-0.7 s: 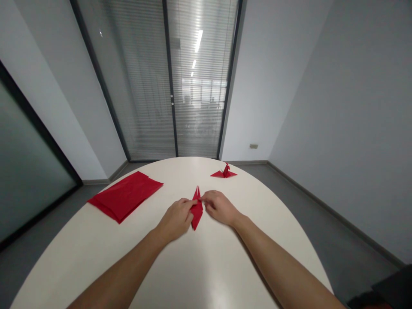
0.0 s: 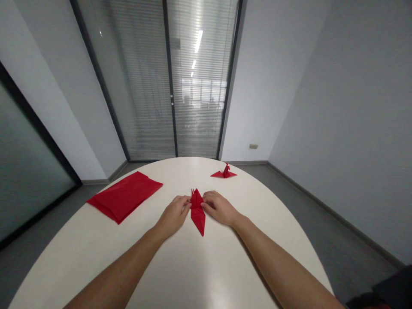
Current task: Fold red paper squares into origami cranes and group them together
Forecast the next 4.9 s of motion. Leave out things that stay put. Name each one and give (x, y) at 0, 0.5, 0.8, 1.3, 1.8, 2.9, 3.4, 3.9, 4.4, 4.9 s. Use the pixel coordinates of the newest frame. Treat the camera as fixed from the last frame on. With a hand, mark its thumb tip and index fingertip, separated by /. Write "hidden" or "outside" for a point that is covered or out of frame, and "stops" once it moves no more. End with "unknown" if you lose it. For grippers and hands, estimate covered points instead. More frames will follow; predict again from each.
partly folded red origami crane: (198, 210) (197, 211) (196, 210) (196, 210) (194, 211) (194, 210) (198, 207) (199, 191) (195, 197) (196, 201)
right hand: (202, 204)/(203, 209) (202, 201)/(202, 208) (201, 201)/(202, 208) (200, 204)/(199, 204) (198, 206)/(193, 205) (202, 205)/(196, 204) (201, 203)/(197, 200) (200, 195)/(199, 196) (197, 199)/(198, 201) (198, 202)/(198, 204)

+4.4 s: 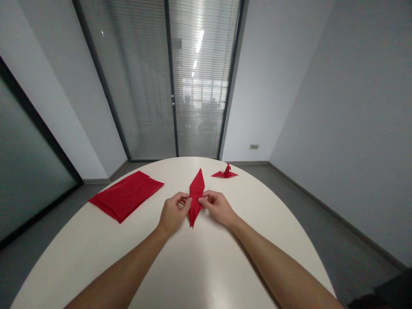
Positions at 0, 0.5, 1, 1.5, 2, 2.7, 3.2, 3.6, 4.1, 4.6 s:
partly folded red origami crane: (196, 197) (197, 201) (198, 204) (197, 206) (197, 206) (197, 207) (197, 205) (197, 208) (198, 213) (198, 213)
left hand: (192, 199)/(191, 200) (195, 201)/(193, 204) (193, 205)/(191, 210) (193, 206)/(189, 208) (192, 208)/(193, 207) (193, 209)/(194, 207) (191, 208)/(191, 203) (192, 207)/(193, 196) (189, 207)/(193, 207) (189, 208)/(193, 209)
right hand: (198, 199)/(199, 201) (199, 202)/(199, 203) (200, 206)/(202, 209) (201, 207)/(204, 201) (200, 208)/(201, 205) (202, 207)/(200, 194) (202, 206)/(199, 200) (202, 207)/(201, 194) (203, 206)/(201, 206) (204, 206)/(202, 208)

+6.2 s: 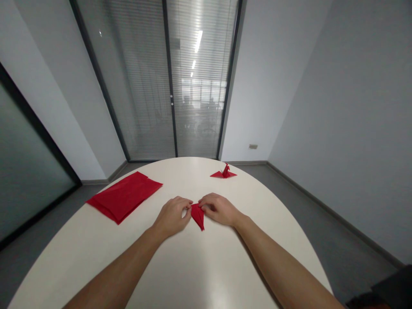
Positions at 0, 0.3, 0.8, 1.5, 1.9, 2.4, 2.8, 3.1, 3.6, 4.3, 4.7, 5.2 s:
partly folded red origami crane: (198, 214) (197, 216) (198, 218) (202, 206) (201, 211) (197, 192) (196, 194) (195, 195) (195, 196) stops
left hand: (189, 209)/(192, 210) (191, 209)/(192, 209) (195, 208)/(196, 204) (195, 203)/(196, 202) (196, 206)/(197, 205) (192, 194)/(188, 196) (193, 197)/(191, 197) (192, 197)/(192, 203) (192, 196)/(193, 201) (193, 201)/(192, 196) (193, 200)/(190, 202) (193, 202)/(192, 200)
right hand: (204, 208)/(199, 207) (201, 210)/(196, 205) (198, 209)/(197, 204) (199, 199)/(197, 199) (199, 201)/(197, 201) (198, 202)/(200, 187) (197, 203)/(197, 196) (200, 199)/(198, 192) (200, 200)/(199, 193) (200, 202)/(203, 197) stops

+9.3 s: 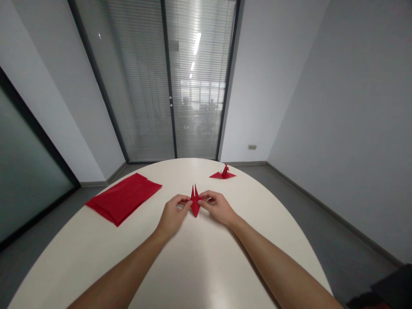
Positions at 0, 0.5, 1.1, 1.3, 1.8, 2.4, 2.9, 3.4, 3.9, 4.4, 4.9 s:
right hand: (199, 202)/(197, 199) (197, 202)/(197, 204) (199, 199)/(199, 203) (201, 197)/(200, 200) (200, 197)/(198, 199) (199, 200)/(197, 201) (202, 197)/(201, 186) (207, 191)/(205, 183) (207, 191)/(205, 186) (206, 192)/(204, 192) (204, 192)/(205, 194)

